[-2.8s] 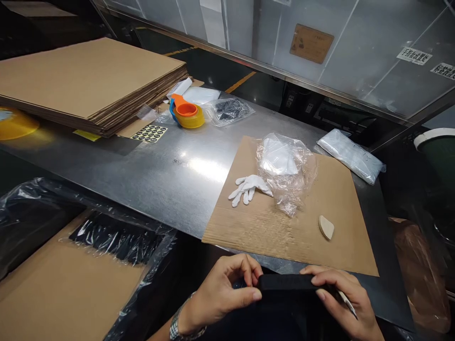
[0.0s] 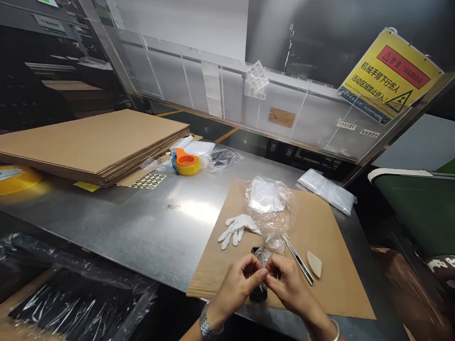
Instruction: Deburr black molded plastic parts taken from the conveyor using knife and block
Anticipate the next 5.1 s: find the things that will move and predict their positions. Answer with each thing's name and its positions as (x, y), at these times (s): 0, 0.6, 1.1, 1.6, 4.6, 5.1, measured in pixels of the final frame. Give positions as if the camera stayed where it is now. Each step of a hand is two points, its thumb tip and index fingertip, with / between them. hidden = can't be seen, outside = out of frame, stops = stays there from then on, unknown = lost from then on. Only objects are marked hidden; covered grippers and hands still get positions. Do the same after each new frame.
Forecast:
black molded plastic part: (259, 277) (259, 272) (246, 307) (244, 295) hidden hidden
small clear plastic bag: (263, 259) (228, 253) (234, 262) (233, 264) hidden hidden
left hand: (267, 268)/(260, 277) (223, 260)/(231, 254) (232, 268)/(236, 267) (236, 284)/(242, 275) unknown
right hand: (263, 273)/(272, 280) (259, 272)/(259, 270) (254, 306)/(255, 317) (253, 295)/(252, 304) outside outside

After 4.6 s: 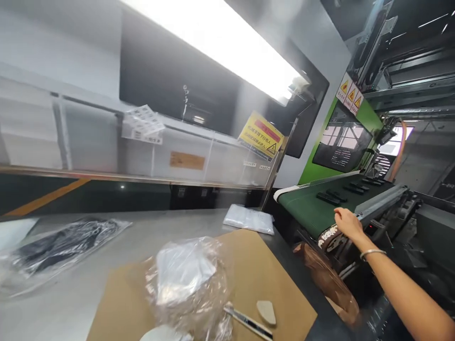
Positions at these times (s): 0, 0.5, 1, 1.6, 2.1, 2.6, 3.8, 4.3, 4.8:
black molded plastic part: (328, 199) (327, 198) (260, 316) outside outside outside outside outside outside
beige deburring block: (267, 312) hidden hidden (273, 338) outside outside hidden hidden hidden
right hand: (339, 209)/(332, 211) (330, 195)/(329, 195) (273, 331)/(263, 299) outside/(260, 331) outside outside unknown

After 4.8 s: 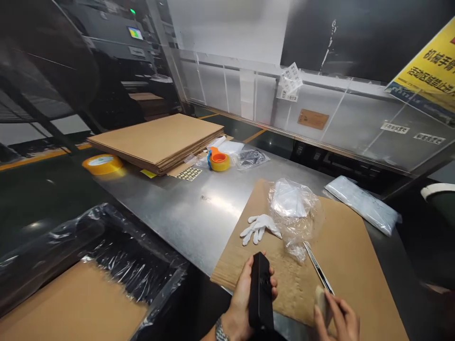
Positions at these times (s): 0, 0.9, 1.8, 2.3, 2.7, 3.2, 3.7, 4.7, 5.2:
black molded plastic part: (261, 296) (275, 336) (249, 289) (245, 285) (243, 285) (243, 285) (241, 285) (231, 284) (229, 284)
utility knife: (319, 269) (319, 269) outside outside outside outside outside outside outside
left hand: (259, 257)/(267, 260) (270, 284)/(286, 290) (238, 256)/(254, 251) (231, 255)/(243, 243) (230, 255)/(241, 242) (228, 256)/(239, 242) (225, 261)/(238, 245) (206, 273)/(221, 248) (202, 277)/(218, 251)

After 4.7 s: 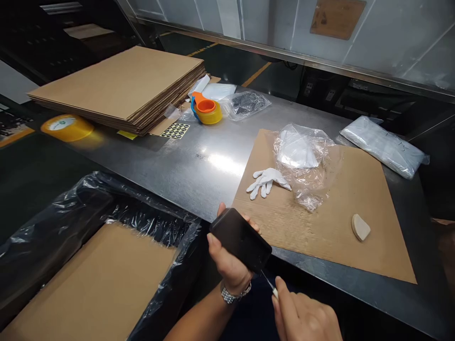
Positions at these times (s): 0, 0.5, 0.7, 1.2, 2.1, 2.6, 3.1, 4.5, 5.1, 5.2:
black molded plastic part: (241, 241) (238, 242) (239, 243) (245, 241) (251, 243) (252, 243) (254, 244) (261, 240) (278, 253) (282, 257)
utility knife: (277, 297) (274, 299) (274, 299) (289, 283) (306, 293) (307, 293) (308, 290) (323, 242) (332, 236) (332, 236)
left hand: (208, 233)/(224, 205) (203, 239)/(219, 209) (204, 241)/(220, 211) (219, 221)/(232, 204) (230, 217)/(246, 202) (231, 217)/(247, 203) (240, 215)/(253, 204) (249, 213)/(271, 225) (274, 221)/(286, 236) (280, 225)/(287, 239)
right hand: (277, 295)/(277, 282) (275, 292)/(275, 282) (277, 291)/(275, 283) (291, 281)/(288, 270) (290, 289)/(289, 269) (289, 286)/(291, 267) (298, 286)/(295, 276) (318, 237)/(312, 241) (295, 261)/(289, 242) (282, 285)/(274, 264)

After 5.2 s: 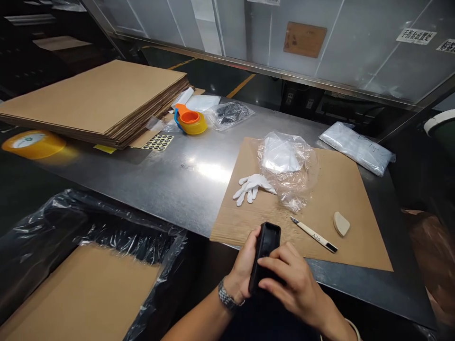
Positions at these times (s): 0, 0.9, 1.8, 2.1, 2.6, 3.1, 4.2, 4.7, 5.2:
black molded plastic part: (265, 259) (271, 283) (264, 267) (266, 242) (276, 229) stops
small clear plastic bag: hidden hidden hidden hidden (281, 155) (283, 158) (290, 201) (294, 199) (279, 210)
left hand: (264, 228)/(270, 241) (272, 241)/(287, 258) (257, 228)/(276, 242) (267, 214)/(275, 225) (274, 215)/(268, 201) (268, 206)/(267, 199) (286, 193)/(283, 201) (298, 214)/(292, 221) (271, 224)/(282, 215)
right hand: (263, 285)/(257, 265) (293, 232)/(285, 237) (273, 291)/(275, 237) (296, 218)/(291, 209) (280, 163)/(281, 159) (288, 159)/(288, 157) (300, 197)/(302, 202) (290, 220)/(299, 228) (282, 226)/(278, 233)

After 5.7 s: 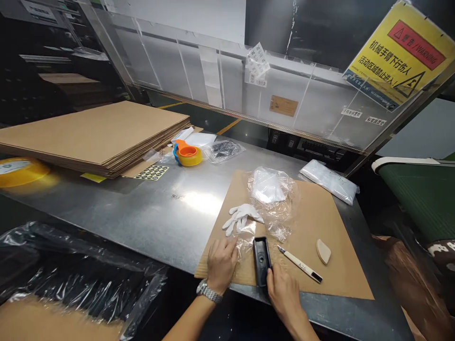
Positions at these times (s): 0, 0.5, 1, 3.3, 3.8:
black molded plastic part: (262, 261) (259, 289) (261, 271) hidden hidden
small clear plastic bag: (243, 241) (258, 247) (260, 257) hidden hidden
left hand: (234, 244)/(239, 237) (244, 258)/(250, 252) (258, 279)/(265, 274) unknown
right hand: (270, 270)/(269, 278) (268, 286)/(268, 303) (274, 280)/(272, 270) outside outside

